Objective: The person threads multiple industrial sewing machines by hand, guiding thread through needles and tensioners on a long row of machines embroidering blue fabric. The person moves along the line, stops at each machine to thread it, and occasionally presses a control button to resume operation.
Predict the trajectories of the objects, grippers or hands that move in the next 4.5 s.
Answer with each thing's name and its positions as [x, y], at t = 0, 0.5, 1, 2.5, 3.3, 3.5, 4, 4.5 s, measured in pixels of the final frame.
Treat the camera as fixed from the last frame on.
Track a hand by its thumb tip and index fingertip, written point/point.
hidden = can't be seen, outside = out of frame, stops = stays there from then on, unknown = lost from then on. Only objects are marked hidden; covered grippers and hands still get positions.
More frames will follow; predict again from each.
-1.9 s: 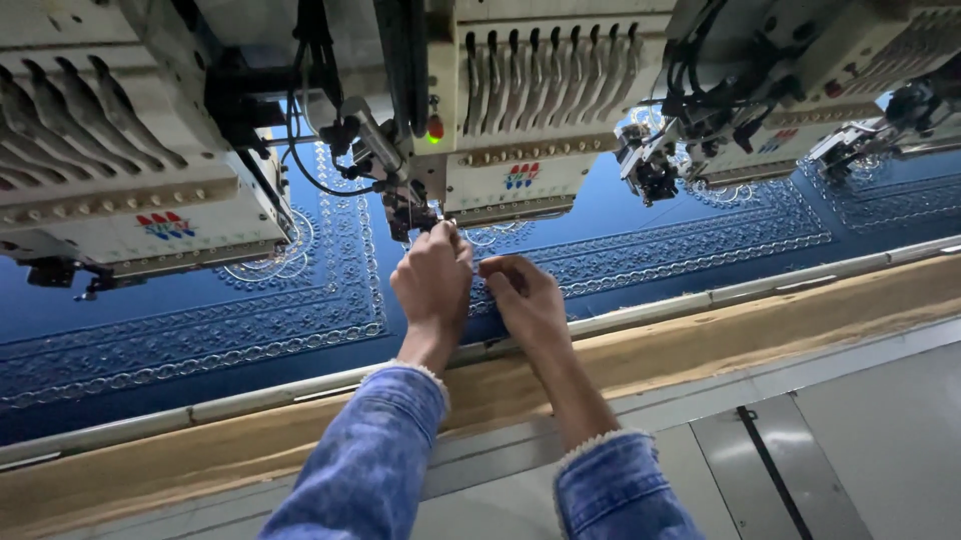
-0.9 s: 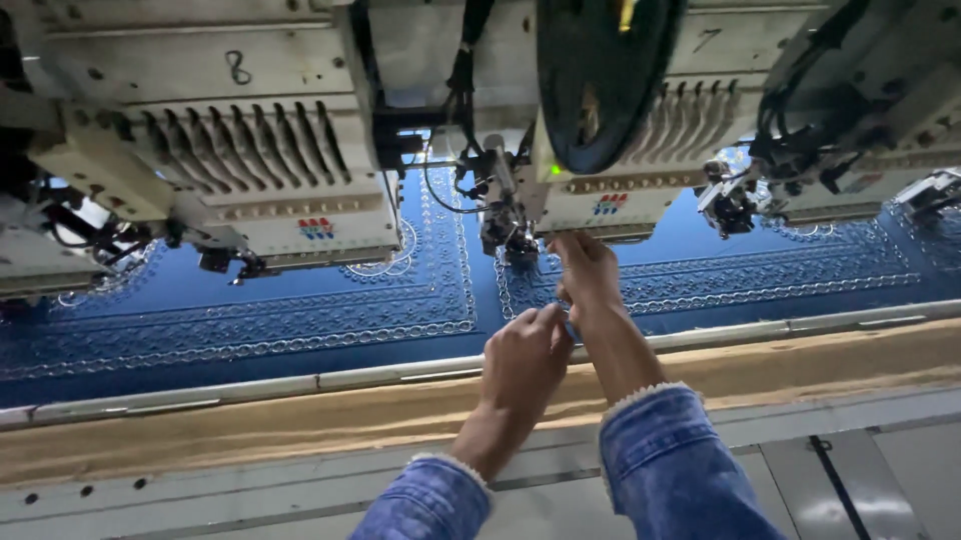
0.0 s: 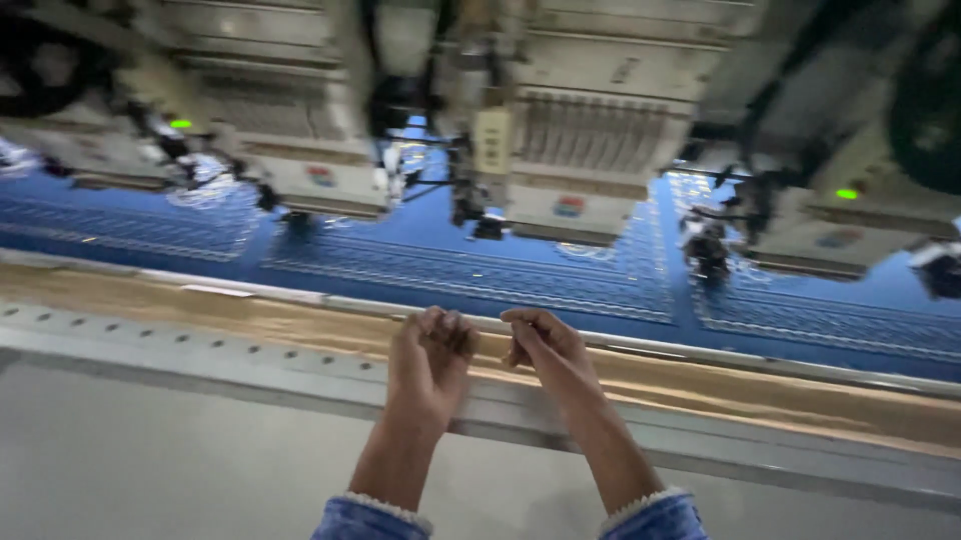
thin white embroidery thread: hidden hidden hidden [508, 243] [501, 248] [500, 254] [495, 251] [504, 217]
left hand: [434, 311]/[434, 317] [438, 333]/[448, 333] [421, 266]/[438, 289] [508, 242]/[510, 236] [506, 248]/[509, 247] [505, 254]/[508, 253] [505, 255]/[511, 253] [502, 217]/[513, 221]
right hand: [515, 326]/[504, 315] [522, 329]/[524, 326] [466, 310]/[474, 311] [512, 302]/[505, 299] [515, 312]/[508, 308] [518, 310]/[508, 308] [523, 304]/[514, 302] [525, 305]/[516, 303]

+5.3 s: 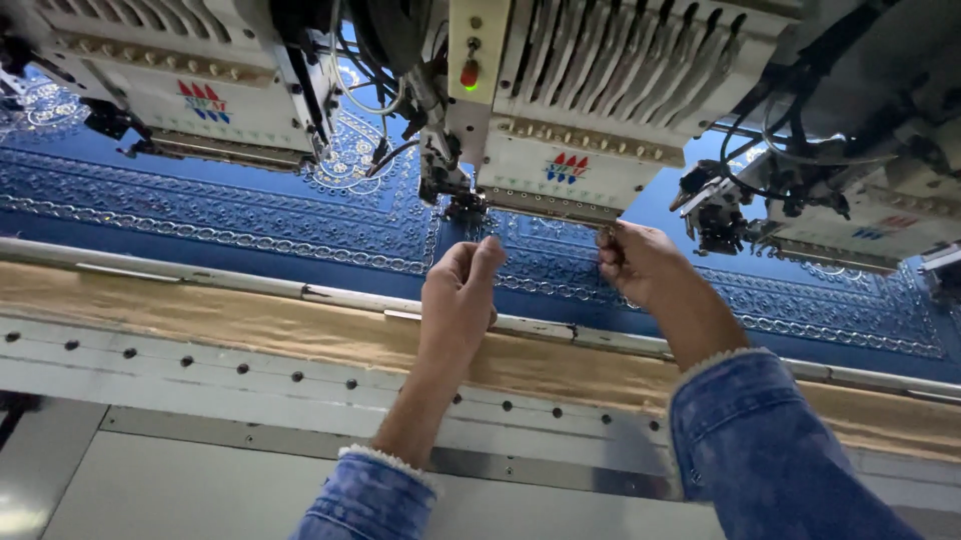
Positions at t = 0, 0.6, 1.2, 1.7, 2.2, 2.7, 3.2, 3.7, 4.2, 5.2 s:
thin white embroidery thread: [608, 226] [606, 225] [589, 226] [595, 234] [576, 241] [588, 226] [603, 209] [578, 218] [554, 258] [554, 258]
left hand: [496, 243]/[507, 263] [493, 241]/[507, 267] [498, 241]/[510, 268] [502, 244]/[505, 273] [567, 235]/[581, 263] [560, 315]/[577, 334] [551, 345]/[566, 350] [497, 292]/[514, 303] [479, 204]/[479, 191] [464, 223]/[455, 235]
right hand: [606, 227]/[601, 236] [594, 227]/[593, 234] [583, 227]/[592, 242] [582, 277]/[579, 261] [574, 330]/[582, 294] [617, 300]/[597, 326] [587, 209]/[604, 220] [581, 206]/[570, 229] [514, 306]/[508, 300] [507, 318]/[501, 301]

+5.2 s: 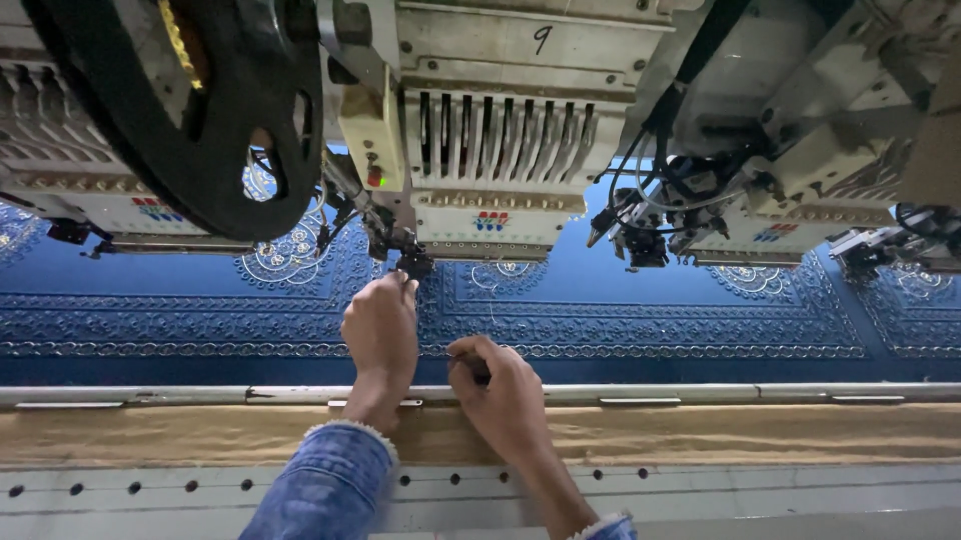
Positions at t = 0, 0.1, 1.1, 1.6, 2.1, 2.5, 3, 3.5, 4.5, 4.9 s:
left hand: [412, 281]/[406, 292] [411, 278]/[410, 292] [418, 281]/[420, 268] [429, 262]/[430, 253] [444, 288]/[439, 279] [431, 232]/[437, 234] [416, 325]/[417, 317] [403, 328]/[411, 328] [462, 487]/[485, 528] outside
right hand: [455, 366]/[450, 350] [454, 365]/[452, 349] [456, 365]/[452, 351] [454, 365]/[454, 349] [457, 368]/[454, 357] [465, 357]/[456, 347] [499, 302]/[498, 303] [519, 279]/[515, 284] [485, 513]/[480, 514] unknown

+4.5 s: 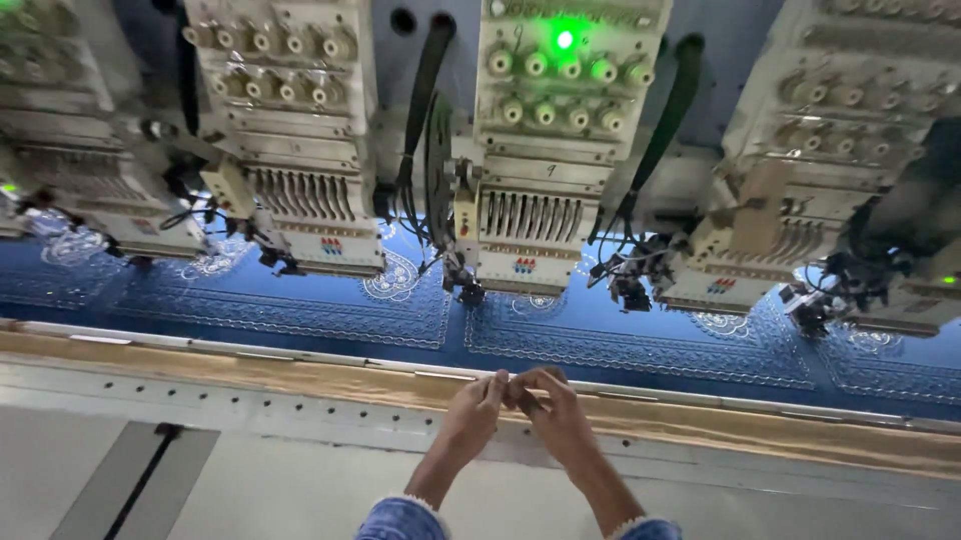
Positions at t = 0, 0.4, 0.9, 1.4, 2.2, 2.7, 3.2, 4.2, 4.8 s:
left hand: [503, 371]/[514, 402] [535, 500]/[561, 505] unknown
right hand: [514, 397]/[511, 394] [574, 523]/[511, 483] unknown

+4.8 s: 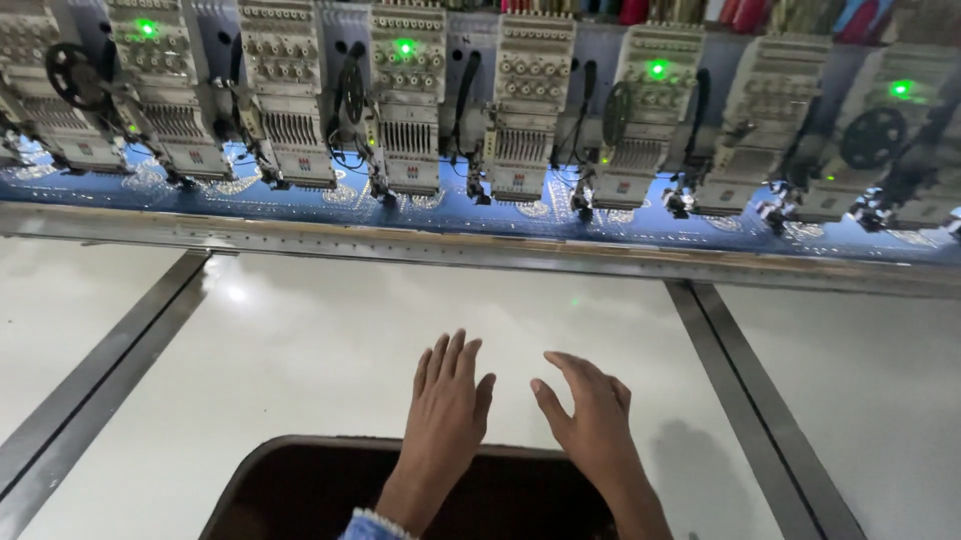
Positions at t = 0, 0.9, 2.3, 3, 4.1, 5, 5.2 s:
left hand: [491, 377]/[478, 344] [489, 225]/[486, 212] [588, 227]/[584, 224] [590, 224]/[584, 223] [590, 224]/[584, 225] [615, 230]/[609, 207] [644, 258]/[635, 228]
right hand: [535, 386]/[544, 357] [504, 235]/[512, 225] [636, 227]/[632, 226] [632, 220]/[626, 221] [614, 218]/[617, 217] [645, 241]/[648, 236] [676, 280]/[682, 272]

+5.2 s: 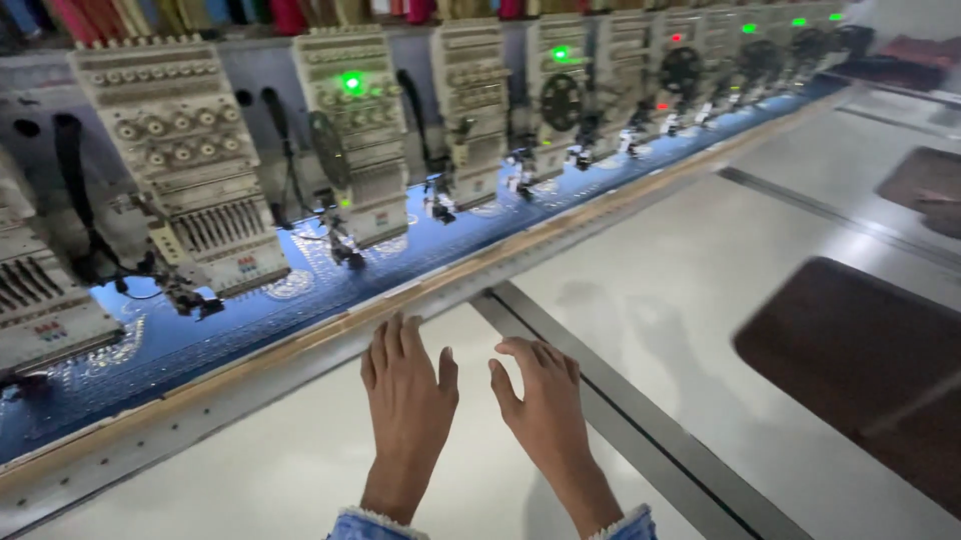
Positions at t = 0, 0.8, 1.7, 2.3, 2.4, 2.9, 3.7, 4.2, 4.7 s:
left hand: [446, 354]/[415, 320] outside unknown

